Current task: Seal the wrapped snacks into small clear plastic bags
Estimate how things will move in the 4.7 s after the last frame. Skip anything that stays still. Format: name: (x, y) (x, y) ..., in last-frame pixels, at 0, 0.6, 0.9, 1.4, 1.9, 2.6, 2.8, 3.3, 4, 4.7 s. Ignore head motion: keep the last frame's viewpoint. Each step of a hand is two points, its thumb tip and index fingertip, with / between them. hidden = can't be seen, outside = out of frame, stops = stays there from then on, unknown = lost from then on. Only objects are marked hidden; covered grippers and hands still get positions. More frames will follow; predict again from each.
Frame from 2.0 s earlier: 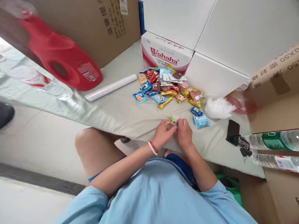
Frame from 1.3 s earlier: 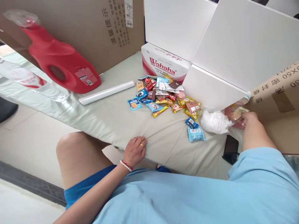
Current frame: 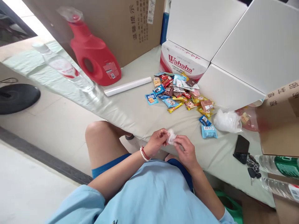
clear plastic film sheet: (171, 137) (174, 135) (178, 131) (172, 134) (173, 140) (172, 136) (172, 132) (169, 126) (173, 130) (170, 129)
dark red and white snack packet: hidden hidden hidden hidden hidden hidden hidden hidden (194, 86) (179, 88)
left hand: (174, 133)/(170, 137) (164, 133)/(163, 135) (164, 133)/(160, 131) (165, 130)/(163, 132) (167, 127)/(162, 128) (153, 118)/(152, 123) (154, 116)/(152, 120) (154, 110)/(153, 113) (160, 113)/(160, 108) (151, 134)/(157, 121)
right hand: (175, 144)/(172, 140) (188, 133)/(187, 134) (183, 133)/(185, 134) (188, 136)/(189, 135) (184, 127)/(182, 129) (193, 127)/(193, 126) (199, 122)/(198, 121) unknown

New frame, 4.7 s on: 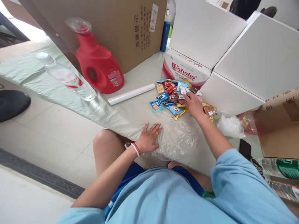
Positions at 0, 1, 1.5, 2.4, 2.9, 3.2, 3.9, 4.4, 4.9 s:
clear plastic film sheet: (177, 137) (170, 145) (171, 144) (176, 135) (180, 138) (171, 139) (170, 137) stops
dark red and white snack packet: (185, 96) (175, 133) (177, 138) (180, 136) (180, 138) (172, 139) stops
left hand: (158, 144)/(162, 129) (161, 139)/(163, 130) (149, 148)/(162, 137) (159, 130)/(162, 126) (176, 139)/(180, 137) (160, 131)/(163, 129) (165, 128)/(167, 127) (169, 130)/(169, 125) (168, 129)/(167, 127)
right hand: (187, 103)/(183, 97) (176, 135)/(177, 126) (178, 150)/(177, 137) (194, 129)/(192, 126) (181, 128)/(176, 127) (176, 144)/(168, 139) (177, 144)/(169, 143) (176, 146)/(169, 143) (177, 144)/(169, 138)

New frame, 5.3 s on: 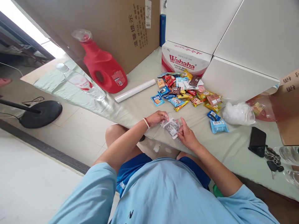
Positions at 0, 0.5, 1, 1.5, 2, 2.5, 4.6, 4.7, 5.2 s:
clear plastic film sheet: (171, 128) (176, 129) (183, 134) (177, 128) (173, 127) (189, 130) hidden hidden hidden
dark red and white snack packet: (171, 128) (176, 129) (178, 129) (177, 129) (173, 127) (190, 130) hidden hidden hidden
clear plastic film sheet: hidden hidden hidden hidden hidden hidden (269, 106) (271, 139) (271, 139)
left hand: (168, 120)/(169, 121) (175, 126)/(178, 123) (170, 134)/(180, 130) (172, 138)/(180, 134) (174, 128)/(169, 119) (183, 134)/(186, 131) (175, 135)/(180, 133) stops
right hand: (179, 133)/(178, 119) (176, 135)/(170, 132) (200, 135)/(198, 126) (178, 128)/(176, 130) (175, 126)/(176, 128) (199, 128)/(191, 130) (267, 108)/(268, 103) (246, 113)/(246, 108) (273, 128)/(273, 125)

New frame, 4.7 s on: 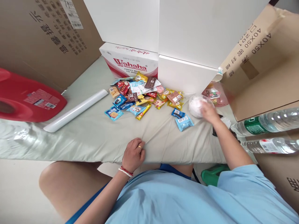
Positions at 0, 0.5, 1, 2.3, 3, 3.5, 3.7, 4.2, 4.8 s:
clear plastic film sheet: (225, 122) (225, 122) (173, 146) (133, 152) (148, 150) (140, 156) (136, 147) (130, 156) (127, 151)
left hand: (141, 148)/(146, 144) (142, 148)/(146, 144) (156, 151)/(157, 146) (125, 154)/(127, 149) (141, 150)/(143, 146) (135, 145)/(136, 152) (121, 144)/(121, 152) (124, 153)/(129, 152) (124, 152)/(127, 154)
right hand: (204, 104)/(202, 99) (225, 111)/(226, 108) (178, 137)/(176, 137) (145, 145)/(152, 148) (160, 141)/(165, 144) (148, 155)/(147, 148) (158, 146)/(158, 145) (139, 156)/(136, 151) (136, 153)/(141, 152)

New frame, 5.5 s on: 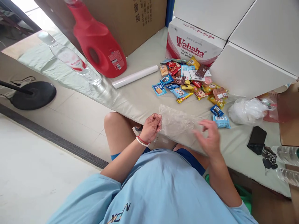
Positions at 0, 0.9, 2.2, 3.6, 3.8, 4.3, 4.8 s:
clear plastic film sheet: (178, 123) (178, 126) (178, 121) (178, 123) (173, 127) (175, 133) (170, 127)
white sachets: (188, 72) (188, 72) (188, 72) (194, 93) (169, 120) (176, 123) (175, 124)
left hand: (162, 115)/(158, 120) (154, 113)/(153, 109) (167, 124)/(170, 120) (167, 122)/(164, 108) (166, 123)/(164, 108) (162, 132)/(163, 113) (161, 131)/(162, 112)
right hand: (193, 131)/(196, 124) (188, 104)/(189, 105) (183, 128)/(180, 120) (196, 98)/(196, 96) (174, 128)/(172, 121) (178, 126)/(180, 116) (178, 131)/(176, 120)

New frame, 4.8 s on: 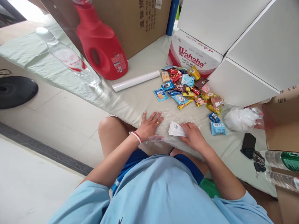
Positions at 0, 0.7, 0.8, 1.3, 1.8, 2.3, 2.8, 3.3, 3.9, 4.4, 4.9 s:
clear plastic film sheet: (172, 132) (176, 130) (176, 128) (184, 129) (170, 132) (183, 132) (179, 128) (182, 130) (178, 128) (171, 126) (161, 123)
white sachets: (177, 129) (180, 129) (180, 129) (181, 129) (173, 129) (180, 131) (177, 127) (181, 130) (177, 128) (171, 126) (162, 123)
left hand: (163, 136)/(164, 117) (158, 124)/(158, 123) (154, 117)/(152, 112) (173, 128)/(175, 124) (157, 124)/(160, 120) (178, 136)/(182, 133) (180, 138)/(183, 136) (173, 135)/(181, 127) (174, 133)/(174, 120) (168, 134)/(174, 126) (168, 137)/(174, 132)
right hand: (180, 136)/(178, 126) (196, 130)/(194, 129) (196, 124)/(196, 121) (183, 117)/(179, 117) (176, 138)/(171, 134) (189, 138)/(184, 134) (187, 129)/(184, 131) (196, 136)/(193, 132) (187, 125)/(182, 125) (178, 121)/(177, 116) (172, 123)/(168, 122)

